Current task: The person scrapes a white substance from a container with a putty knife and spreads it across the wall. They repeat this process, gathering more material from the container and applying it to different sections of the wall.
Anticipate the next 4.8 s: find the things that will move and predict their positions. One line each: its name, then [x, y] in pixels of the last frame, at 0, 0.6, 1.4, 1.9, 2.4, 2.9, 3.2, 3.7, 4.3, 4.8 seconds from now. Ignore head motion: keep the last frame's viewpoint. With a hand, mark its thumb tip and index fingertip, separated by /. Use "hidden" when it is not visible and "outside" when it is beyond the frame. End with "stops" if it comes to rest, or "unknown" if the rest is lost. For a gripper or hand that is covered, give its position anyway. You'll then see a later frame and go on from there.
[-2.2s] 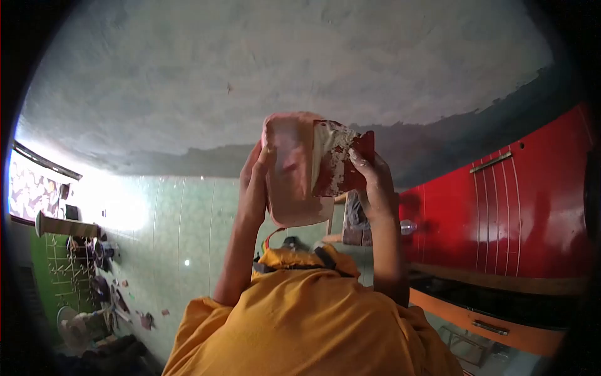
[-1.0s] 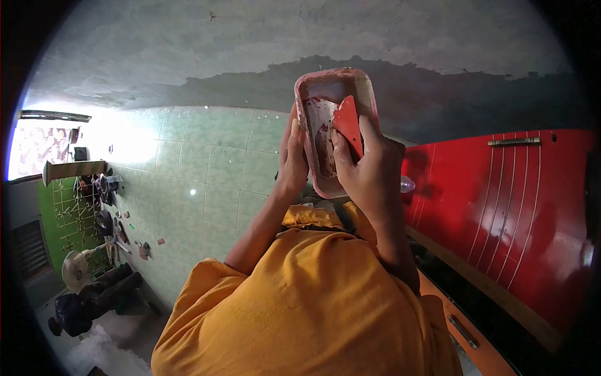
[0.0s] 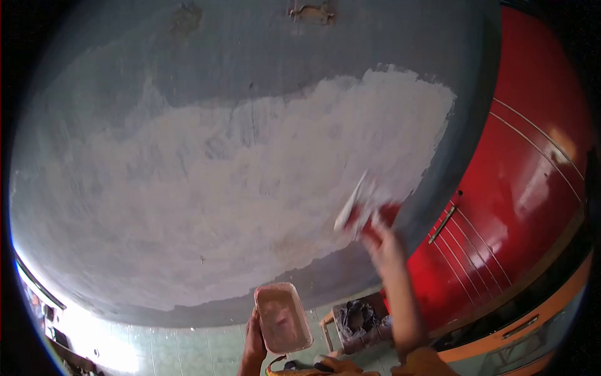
pink rectangular plastic container: [283, 319] [298, 313] hidden hidden hidden [303, 324] [304, 321] [303, 315] [299, 315] [334, 311]
red putty knife: [364, 209] [365, 90] [380, 6] [378, 20] [383, 41] [396, 49] [392, 87] [391, 64] [401, 109] [406, 92]
left hand: [253, 312]/[267, 302] [274, 305]/[285, 294] unknown
right hand: [379, 219]/[375, 211] [382, 100]/[370, 81] [398, 31]/[387, 12] [392, 41]/[379, 27] [395, 58]/[386, 47] [413, 71]/[401, 60] [403, 98]/[395, 80] [408, 76]/[395, 63] [414, 112]/[405, 98] [415, 104]/[409, 85]

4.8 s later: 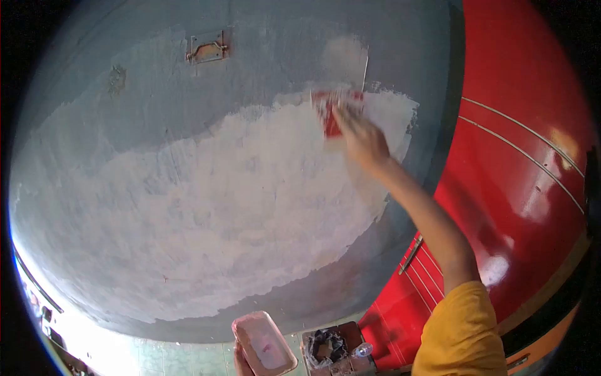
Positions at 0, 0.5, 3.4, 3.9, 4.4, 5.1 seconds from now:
pink rectangular plastic container: [265, 344] [284, 354] hidden hidden [296, 349] [291, 344]
red putty knife: [335, 109] [344, 74] [373, 100] [375, 112] [349, 143] [383, 75]
left hand: [234, 338]/[246, 327] [256, 351]/[266, 339] unknown
right hand: [351, 121]/[337, 100] [362, 86]/[350, 74] [392, 106]/[379, 93] [392, 117]/[381, 103] [365, 139]/[352, 127] [398, 91]/[388, 77]

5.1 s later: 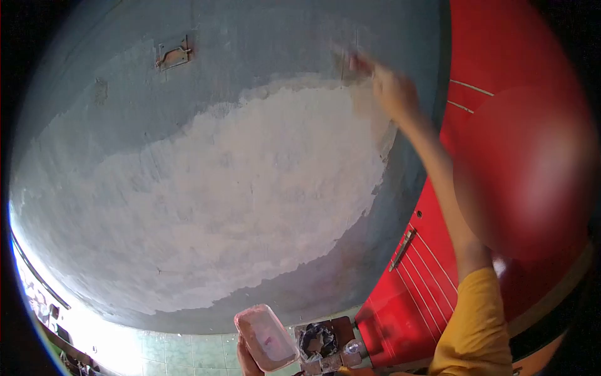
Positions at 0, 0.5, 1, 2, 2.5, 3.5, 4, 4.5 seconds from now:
pink rectangular plastic container: [267, 337] [270, 335] [275, 335] [269, 323] [260, 332] [253, 340] [239, 343] [230, 343]
red putty knife: [353, 59] [364, 79] [362, 105] [295, 296] [303, 307] [284, 319] [295, 309] [280, 320]
left hand: [239, 336]/[248, 323] [242, 327]/[256, 318] [249, 329]/[261, 319] [237, 319]/[245, 306] [228, 326]/[239, 316] [225, 336]/[235, 324] [215, 330]/[220, 319] [222, 328]/[219, 313]
right hand: [370, 75]/[359, 61] [380, 91]/[368, 75] [384, 112]/[368, 95] [305, 294]/[300, 290] [299, 322]/[300, 314] [279, 337]/[279, 327] [299, 315]/[305, 305] [284, 318]/[289, 311]

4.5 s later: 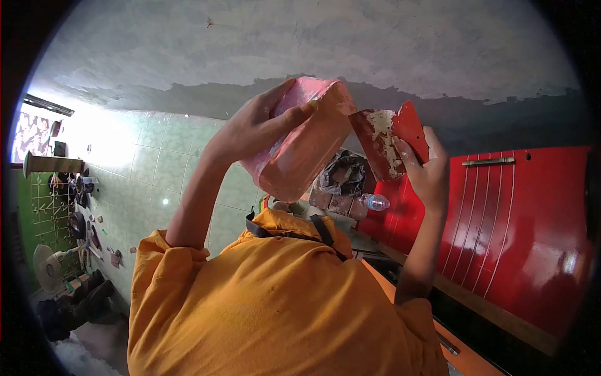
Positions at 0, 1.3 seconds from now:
pink rectangular plastic container: [300, 139] [288, 147]
red putty knife: [389, 139] [306, 193]
left hand: [311, 110]/[297, 86] [309, 120]/[301, 123]
right hand: [399, 141]/[407, 135] [314, 188]/[310, 178]

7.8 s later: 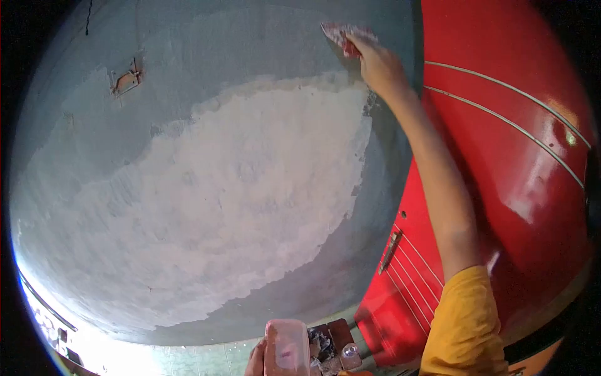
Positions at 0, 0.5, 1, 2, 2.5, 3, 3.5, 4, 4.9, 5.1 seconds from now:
pink rectangular plastic container: hidden hidden hidden [243, 356] [238, 363] [233, 355] [258, 333] [287, 318] [279, 326] [275, 327]
red putty knife: [347, 39] [340, 36] [317, 197] [278, 356] [291, 340] [284, 341] [300, 345] [307, 351] [369, 56] [367, 54]
right hand: [365, 61]/[350, 42] [364, 58]/[347, 39] [324, 209]/[322, 197] [266, 359]/[266, 342] [291, 341]/[291, 332] [284, 338]/[292, 328] [301, 340]/[306, 329] [310, 344]/[308, 338] [380, 78]/[378, 57] [378, 78]/[373, 54]

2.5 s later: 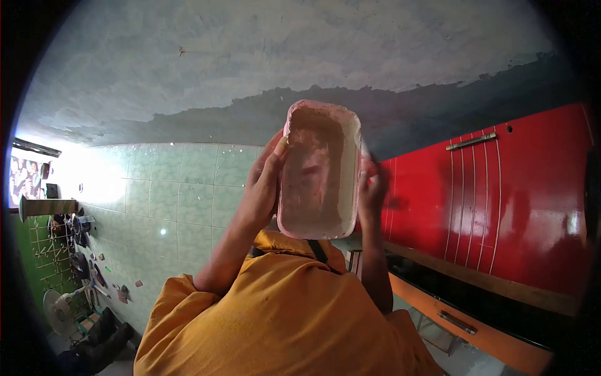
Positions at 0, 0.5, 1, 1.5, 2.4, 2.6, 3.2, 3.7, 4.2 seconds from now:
pink rectangular plastic container: [320, 170] [324, 155] [361, 135] [371, 134] [361, 139] [354, 138] [361, 144] stops
red putty knife: [365, 162] [404, 161] [392, 174] [371, 184] hidden hidden hidden hidden hidden
left hand: [280, 144]/[292, 130] [329, 126]/[319, 101] [393, 122]/[383, 103] [398, 111]/[374, 115] [351, 109]/[352, 113] [344, 109]/[346, 112] [351, 115]/[354, 119] [344, 117]/[349, 121] [342, 116]/[350, 122]
right hand: [365, 163]/[368, 152] [412, 158]/[422, 150] [400, 169]/[403, 158] [381, 177]/[375, 168] unknown

